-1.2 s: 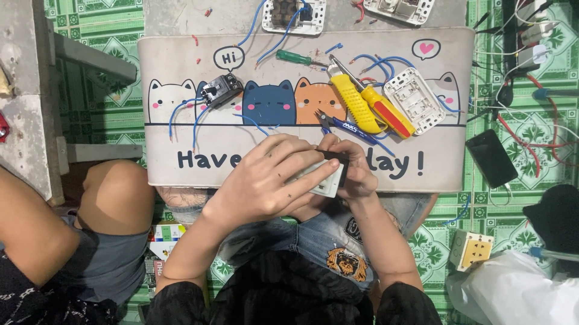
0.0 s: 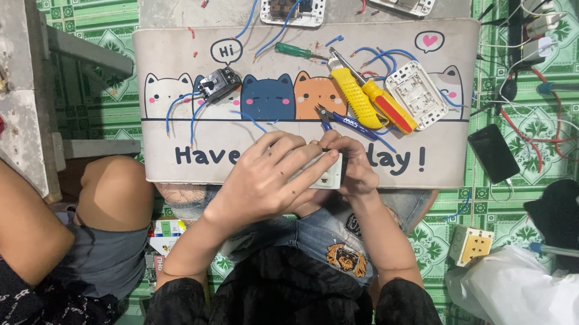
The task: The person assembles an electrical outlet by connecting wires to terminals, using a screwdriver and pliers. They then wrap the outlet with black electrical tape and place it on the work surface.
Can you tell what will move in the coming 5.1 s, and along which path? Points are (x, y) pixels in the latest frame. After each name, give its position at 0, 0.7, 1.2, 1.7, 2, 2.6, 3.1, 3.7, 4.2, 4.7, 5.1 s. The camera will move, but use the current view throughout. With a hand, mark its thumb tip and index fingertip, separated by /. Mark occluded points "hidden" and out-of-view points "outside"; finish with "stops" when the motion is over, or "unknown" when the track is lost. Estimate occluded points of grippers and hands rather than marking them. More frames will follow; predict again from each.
white outlet cover: (320, 172) (315, 173) (315, 174) (311, 173) (294, 187) (310, 174) (308, 174) (307, 171) stops
black outlet base: (337, 162) (328, 158) (326, 159) (325, 160) (308, 165) (315, 159) (322, 158) (327, 158) (331, 154) stops
left hand: (327, 181)/(336, 157) (323, 180)/(333, 164) (323, 184)/(332, 166) (318, 180)/(329, 163) (299, 195)/(304, 180) (318, 183)/(325, 168) (315, 180)/(324, 164) (314, 180)/(324, 162) (321, 180)/(327, 151) (322, 185)/(327, 150) (318, 184)/(327, 153)

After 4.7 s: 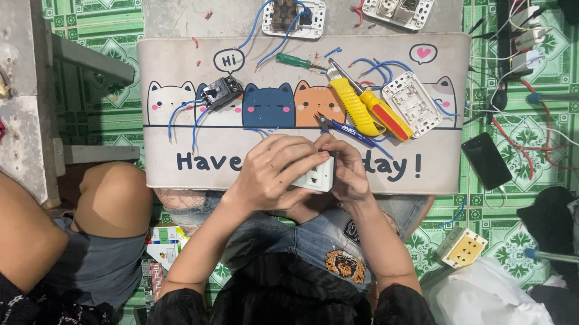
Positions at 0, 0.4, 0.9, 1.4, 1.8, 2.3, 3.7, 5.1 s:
black outlet base: (331, 162) (328, 160) (320, 161) (320, 162) (319, 162) (323, 164) (327, 156) (321, 163)
left hand: (322, 190)/(326, 156) (319, 189)/(327, 160) (322, 193)/(325, 168) (321, 190)/(327, 170) (319, 189)/(325, 168) (316, 187)/(325, 162) (324, 195)/(323, 156) (324, 200)/(320, 164)

